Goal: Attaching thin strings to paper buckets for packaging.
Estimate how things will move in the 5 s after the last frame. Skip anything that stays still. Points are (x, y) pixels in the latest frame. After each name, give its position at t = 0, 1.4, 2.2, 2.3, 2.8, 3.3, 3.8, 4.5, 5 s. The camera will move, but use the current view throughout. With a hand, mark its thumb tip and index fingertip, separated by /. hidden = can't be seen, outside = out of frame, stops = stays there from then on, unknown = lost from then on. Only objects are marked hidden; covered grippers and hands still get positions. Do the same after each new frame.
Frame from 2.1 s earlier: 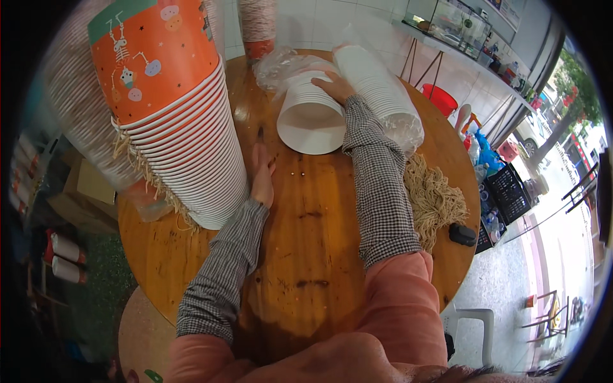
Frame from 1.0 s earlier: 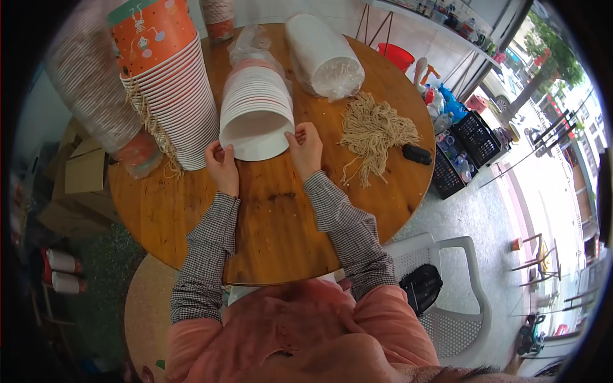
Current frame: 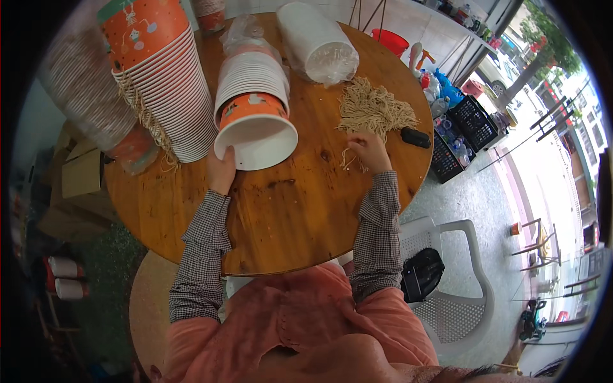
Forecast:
orange printed paper bucket: (255, 131) (260, 122) (260, 119) (259, 119) (258, 118) (260, 119) (232, 134) (241, 131) (246, 133)
thin beige string: (346, 156) (317, 144) (308, 148) (309, 147) (313, 149) (323, 139) (321, 147) (315, 144) (299, 136)
left hand: (231, 143)/(228, 133) (227, 143)/(227, 143) (252, 154)/(252, 160) (253, 155)/(254, 158) (255, 158)/(253, 158) (259, 155)/(255, 149) (263, 160)/(253, 140) (255, 162)/(253, 146) (243, 167)/(251, 172)
right hand: (352, 141)/(352, 137) (270, 145)/(269, 147) (262, 159)/(264, 155) (262, 158)/(266, 153) (265, 155)/(269, 154) (330, 108)/(326, 109) (277, 138)/(274, 137) (270, 148)/(271, 144) (260, 167)/(259, 162)

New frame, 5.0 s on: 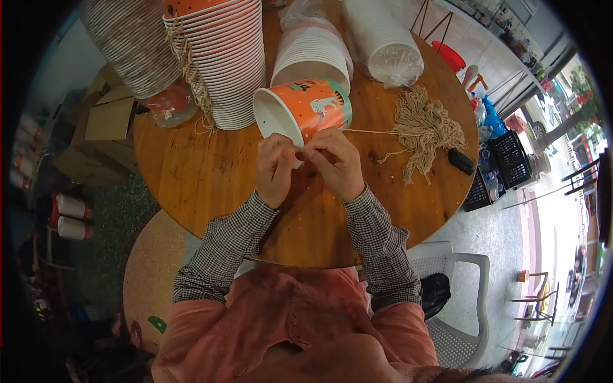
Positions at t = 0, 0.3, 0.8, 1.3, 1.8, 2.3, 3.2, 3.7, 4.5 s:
orange printed paper bucket: (303, 113) (304, 109) (304, 109) (305, 110) (305, 111) (306, 112) (306, 113) (299, 113) (284, 127)
thin beige string: (359, 131) (358, 134) (360, 135) (359, 132) (356, 132) (359, 137) (358, 139) (363, 147) (360, 157)
left hand: (292, 148)/(298, 155) (295, 145)/(297, 152) (299, 147)/(296, 145) (300, 147)/(297, 144) (297, 145)/(296, 142) (302, 148)/(300, 133) (306, 152)/(305, 140) (302, 147)/(305, 146) (286, 158)/(287, 143)
right hand: (309, 153)/(310, 147) (309, 150)/(312, 144) (313, 147)/(316, 141) (311, 148)/(314, 142) (311, 148)/(313, 145) (314, 146)/(317, 144) (311, 147)/(315, 142) (312, 149)/(316, 141) (323, 165)/(324, 155)

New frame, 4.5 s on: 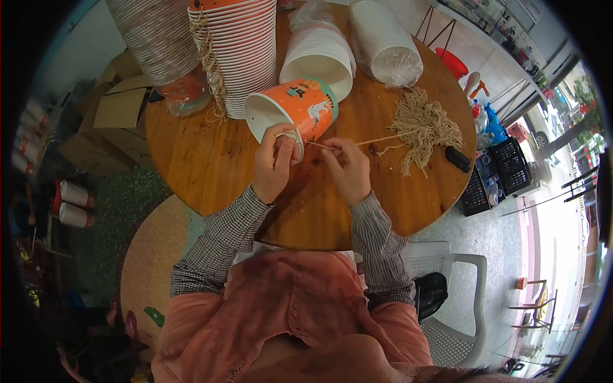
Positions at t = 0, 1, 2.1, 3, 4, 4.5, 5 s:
orange printed paper bucket: (292, 113) (311, 139) (315, 144) (311, 153) (312, 152) (312, 156) (317, 160)
thin beige string: (360, 144) (331, 208) (332, 212) (326, 213) (324, 215) stops
left hand: (292, 141)/(294, 128) (325, 171)/(327, 171) (324, 177)/(327, 169) (329, 182)/(334, 182) (324, 181)/(325, 176) (321, 192)/(326, 184) (319, 189)/(322, 190)
right hand: (326, 152)/(327, 142) (354, 188)/(357, 181) (352, 179)/(353, 176) (343, 186)/(341, 180) (335, 188)/(339, 184) (335, 189)/(338, 185) (332, 190)/(334, 186)

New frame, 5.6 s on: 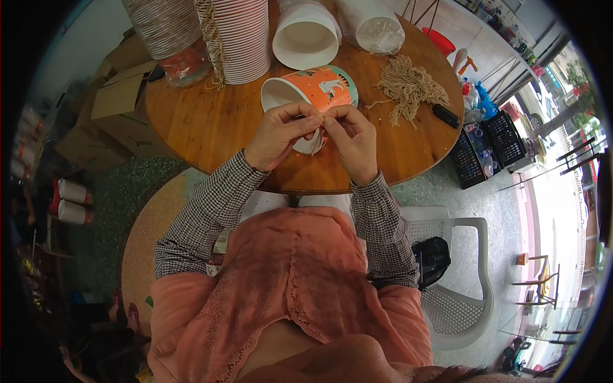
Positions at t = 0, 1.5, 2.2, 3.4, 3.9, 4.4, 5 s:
thin beige string: (317, 141) (317, 147) (318, 144) (321, 147) (318, 149) (318, 149) (317, 154)
left hand: (315, 119)/(320, 117) (315, 114)/(317, 120) (313, 118)/(327, 120) (325, 126)/(334, 122) (320, 120)/(324, 119) (324, 122)/(327, 124) (319, 128)/(327, 122)
right hand: (327, 118)/(326, 117) (327, 121)/(330, 119) (329, 121)/(325, 118) (339, 127)/(340, 124) (353, 121)/(344, 124) (333, 129)/(334, 118) (337, 126)/(331, 126)

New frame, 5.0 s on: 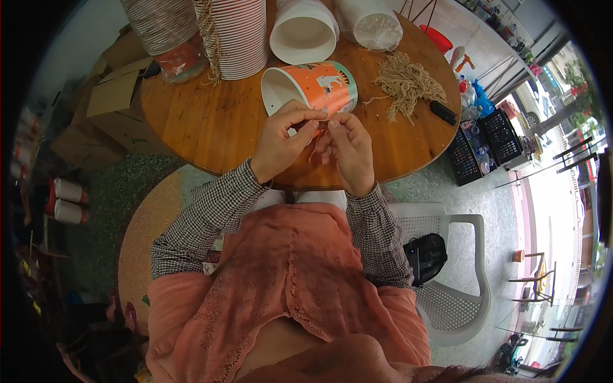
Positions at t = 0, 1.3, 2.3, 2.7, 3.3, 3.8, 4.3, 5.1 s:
orange printed paper bucket: (309, 92) (311, 100) (332, 106) (350, 134) (325, 122) stops
thin beige string: (314, 149) (327, 146) (319, 186) (307, 176) (293, 171) (297, 184) (283, 181) (296, 186)
left hand: (316, 123)/(325, 116) (309, 152)/(315, 146) (324, 153)/(329, 158) (305, 119)/(302, 117) (279, 144)/(269, 140) (302, 220)/(306, 218) (296, 212)/(294, 210) (275, 180)/(280, 193)
right hand: (334, 121)/(329, 121) (337, 133)/(339, 135) (291, 233)/(287, 227) (317, 213)/(311, 206) (343, 190)/(335, 184) (350, 188)/(349, 178) (304, 219)/(301, 198) (320, 201)/(321, 198)

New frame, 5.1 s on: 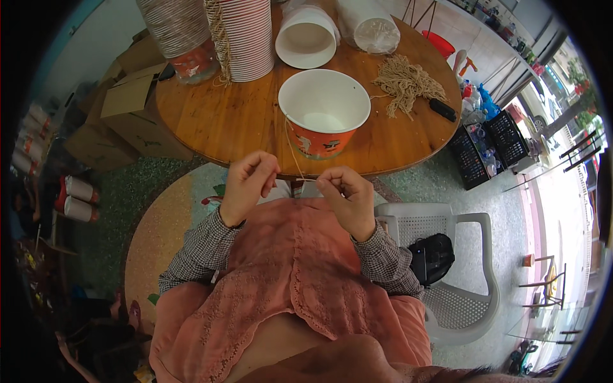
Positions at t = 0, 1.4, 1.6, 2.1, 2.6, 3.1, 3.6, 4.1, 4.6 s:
orange printed paper bucket: (324, 112) (325, 116) (318, 110) (314, 101) (313, 101) (329, 109) stops
thin beige string: (298, 169) (352, 94) (358, 88) (350, 88) (354, 89) (369, 101) (327, 93) (333, 97) (329, 98)
left hand: (278, 162)/(283, 176) (309, 143)/(310, 127) (285, 124)/(287, 106) (345, 124)/(344, 117) (343, 125)/(345, 115) (340, 135)/(337, 133) (337, 122)/(338, 114) (335, 118)/(333, 108) (344, 133)/(341, 122)
right hand: (320, 183)/(321, 180) (416, 57)/(412, 55) (431, 100)/(427, 100) (364, 132)/(360, 129) (359, 127)/(355, 124) (371, 131)/(375, 122) (343, 127)/(348, 108) (350, 119)/(358, 100) (349, 116)/(363, 102)

